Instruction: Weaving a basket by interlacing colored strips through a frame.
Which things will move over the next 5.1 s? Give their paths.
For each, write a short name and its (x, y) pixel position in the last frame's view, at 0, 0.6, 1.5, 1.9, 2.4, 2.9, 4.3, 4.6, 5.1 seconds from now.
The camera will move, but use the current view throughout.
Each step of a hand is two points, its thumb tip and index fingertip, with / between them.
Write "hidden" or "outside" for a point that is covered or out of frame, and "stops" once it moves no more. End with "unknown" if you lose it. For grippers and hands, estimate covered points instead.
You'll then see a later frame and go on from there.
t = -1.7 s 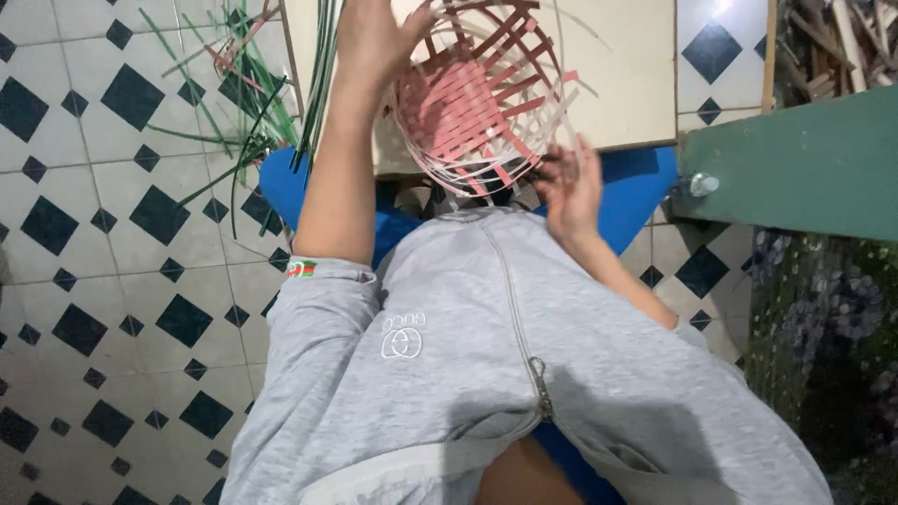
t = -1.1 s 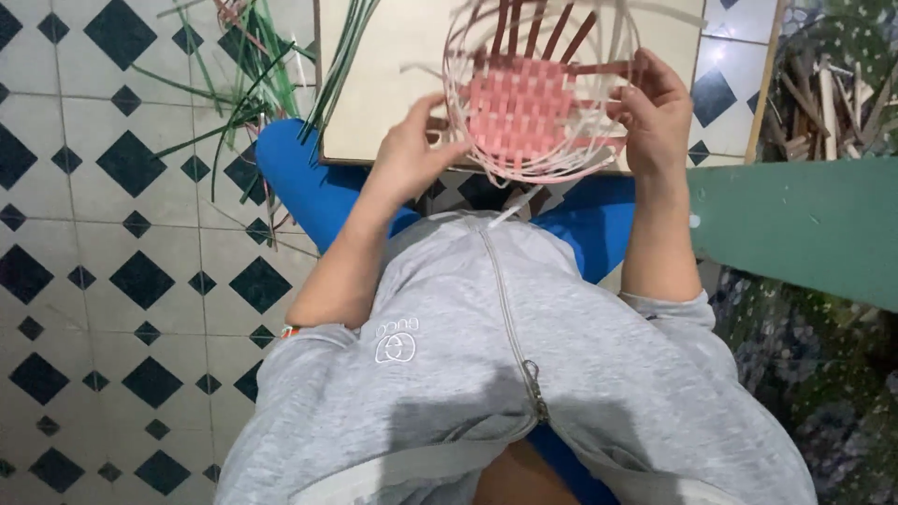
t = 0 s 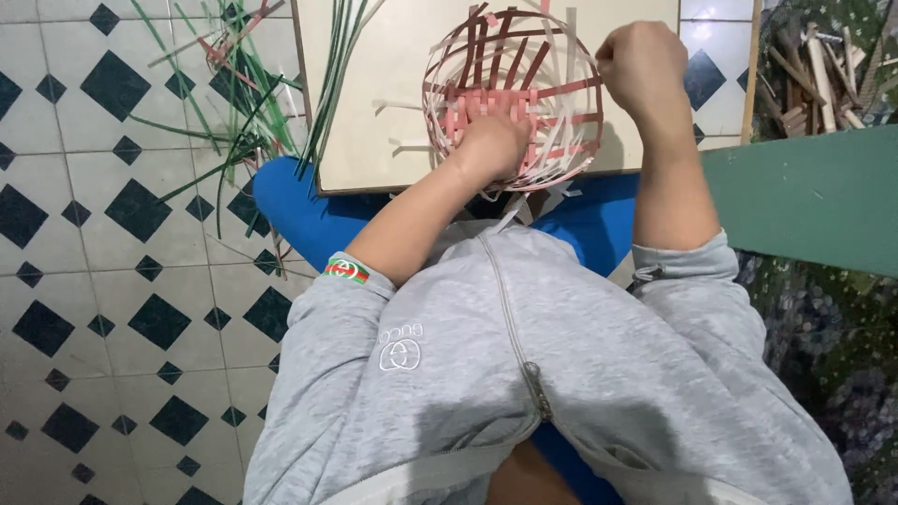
right hand: (605, 52)/(605, 62) (573, 104)/(571, 86) (594, 71)/(597, 89) (598, 69)/(594, 63) (581, 41)/(576, 29) (569, 39)/(557, 18) (587, 115)/(581, 126) (585, 106)/(583, 123) (588, 106)/(599, 121)

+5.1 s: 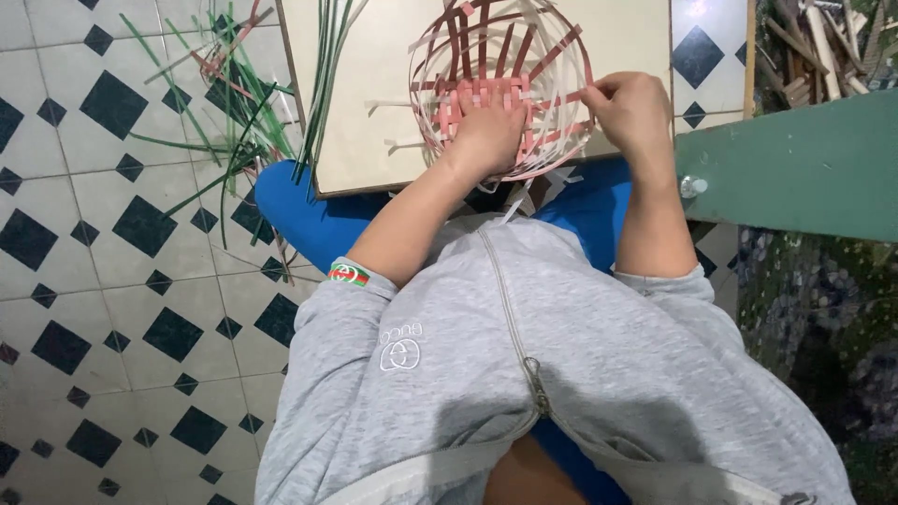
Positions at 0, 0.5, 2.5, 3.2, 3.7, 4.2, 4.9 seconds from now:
left hand: (501, 137)/(527, 101) (493, 132)/(531, 100) (500, 141)/(514, 114) (510, 142)/(520, 115) (496, 131)/(518, 112) (491, 132)/(524, 98) (533, 124)/(546, 60)
right hand: (583, 87)/(596, 102) (576, 37)/(579, 46) unknown

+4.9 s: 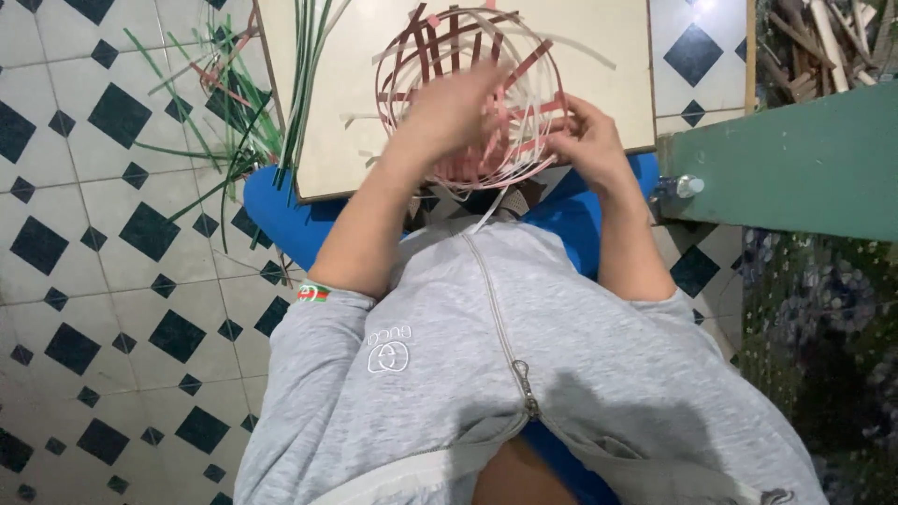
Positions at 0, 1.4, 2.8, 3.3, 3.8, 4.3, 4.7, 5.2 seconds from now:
pink and white woven basket: (471, 98) (437, 82) (441, 80) (445, 82) (441, 83) stops
left hand: (504, 121)/(514, 56) (459, 127)/(486, 88) (468, 133)/(487, 90) (464, 130)/(486, 90) (471, 134)/(478, 101) (463, 123)/(488, 89) (463, 126)/(482, 94) (461, 136)/(478, 94)
right hand: (549, 142)/(552, 93) (522, 26)/(519, 49) outside outside (484, 12)/outside outside (524, 38)/(519, 45) (514, 24)/(510, 18)

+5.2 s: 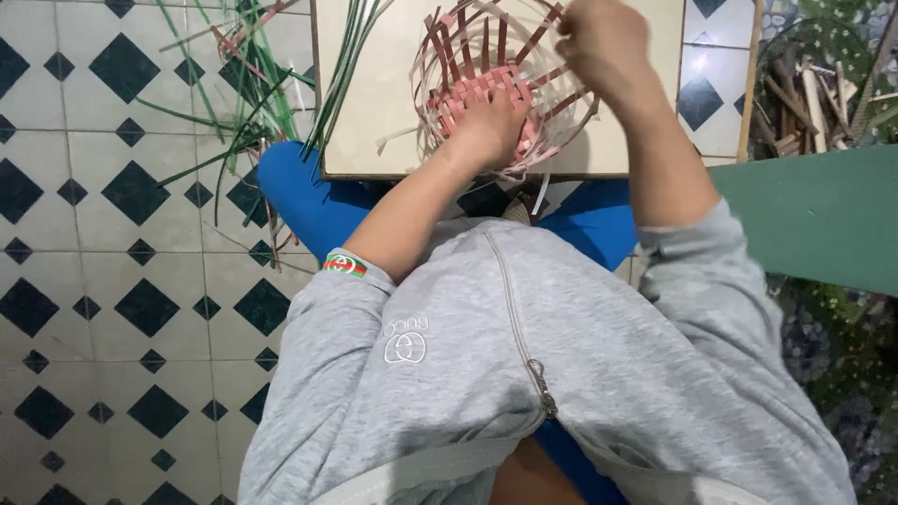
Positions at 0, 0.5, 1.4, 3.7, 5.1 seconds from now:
pink and white woven basket: (505, 87) (518, 89) (527, 84) (503, 98) (500, 98)
left hand: (501, 139)/(522, 102) (436, 26)/outside (434, 107)/(409, 54) (488, 155)/(501, 159) (506, 157)/(501, 153)
right hand: (569, 42)/(565, 36) (561, 167)/(578, 133) (597, 93)/(617, 60) (543, 44)/(558, 68) unknown

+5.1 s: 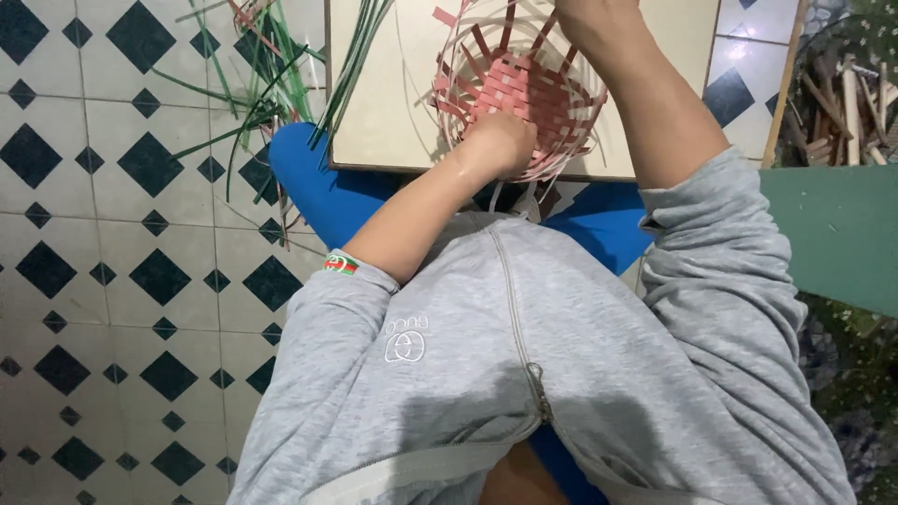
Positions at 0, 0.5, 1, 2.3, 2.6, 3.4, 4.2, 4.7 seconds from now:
pink and white woven basket: (518, 88) (517, 87) (518, 86) (520, 84) (525, 84) (535, 76) (566, 90) (567, 91)
left hand: (520, 149)/(516, 144) (526, 152)/(520, 140) (519, 144)/(526, 132) (510, 143)/(530, 127) (512, 141)/(523, 134) (479, 55)/outside (505, 102)/(473, 40) (444, 130)/(439, 97)

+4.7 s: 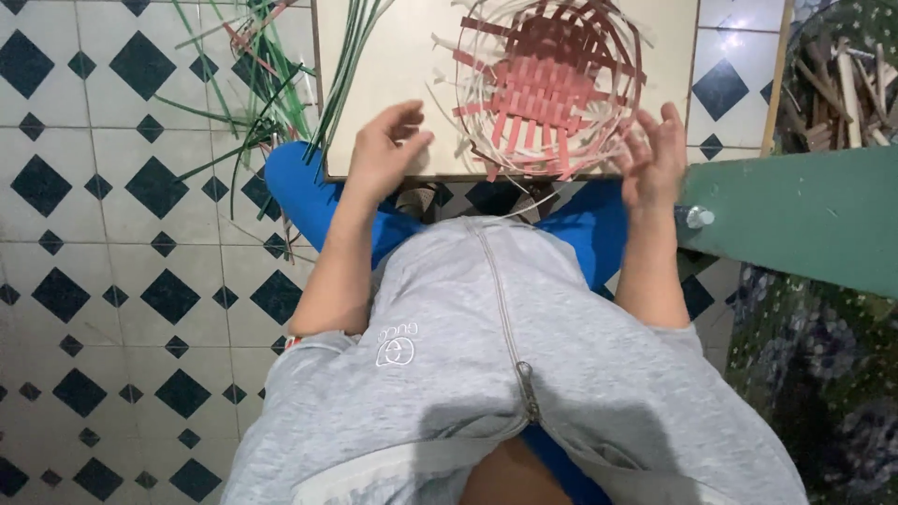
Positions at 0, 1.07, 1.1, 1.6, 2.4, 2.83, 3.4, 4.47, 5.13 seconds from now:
pink and white woven basket: (547, 87) outside outside (576, 5) (551, 30) (543, 41) (530, 50) outside (525, 39)
left hand: (430, 134)/(423, 102) (461, 33)/(446, 7) (459, 37)/(448, 13) (441, 42)/(434, 28) (489, 84)/(471, 49) (412, 54)/(400, 36) (432, 65)/(410, 54) (440, 82)/(427, 64) (461, 77)/(423, 44)
right hand: (667, 116)/(660, 106) (601, 14)/(606, 15) (612, 7)/(618, 17) outside (556, 93)/(577, 90) (581, 109)/(596, 78) (571, 135)/(549, 132) outside (572, 108)/(599, 72)

